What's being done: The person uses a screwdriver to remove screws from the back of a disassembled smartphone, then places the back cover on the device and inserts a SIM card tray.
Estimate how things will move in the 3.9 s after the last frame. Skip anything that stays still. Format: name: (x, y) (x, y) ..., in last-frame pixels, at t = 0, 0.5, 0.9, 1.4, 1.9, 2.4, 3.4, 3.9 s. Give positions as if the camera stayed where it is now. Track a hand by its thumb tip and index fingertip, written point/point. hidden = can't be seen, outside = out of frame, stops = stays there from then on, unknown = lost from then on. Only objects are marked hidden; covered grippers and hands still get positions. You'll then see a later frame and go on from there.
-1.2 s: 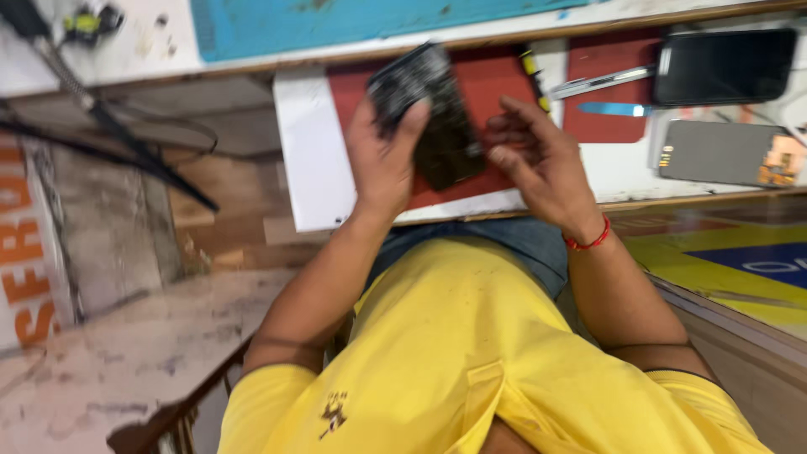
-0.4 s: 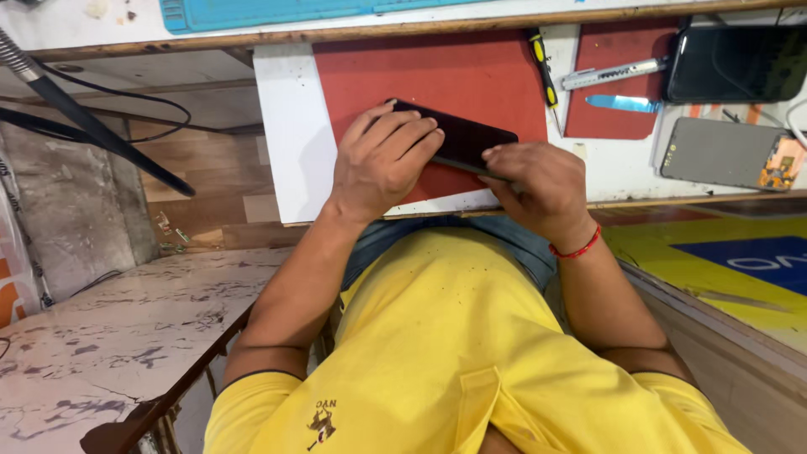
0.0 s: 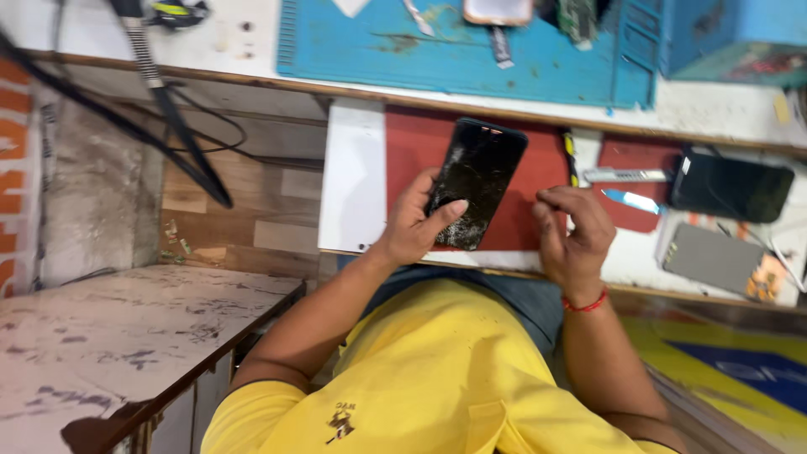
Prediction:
black smartphone with cracked screen: (477, 184) (407, 156) (411, 143) (453, 189) (462, 224) (457, 146) (487, 185) (447, 15)
thin tan rubber band: hidden hidden hidden hidden (471, 221) (523, 178) (480, 198) outside
left hand: (461, 201)/(463, 177) (402, 151)/(404, 130) (413, 145)/(417, 121) (441, 190)/(454, 162) (447, 228)/(448, 215) (469, 183)/(468, 161) (469, 193)/(472, 174) (428, 11)/outside
right hand: (539, 193)/(550, 184) (449, 17)/(450, 10) (479, 55)/(476, 57) (488, 172)/(485, 173) (605, 338)/(532, 287) (573, 208)/(609, 136) (513, 197)/(514, 195) (504, 216)/(514, 203)

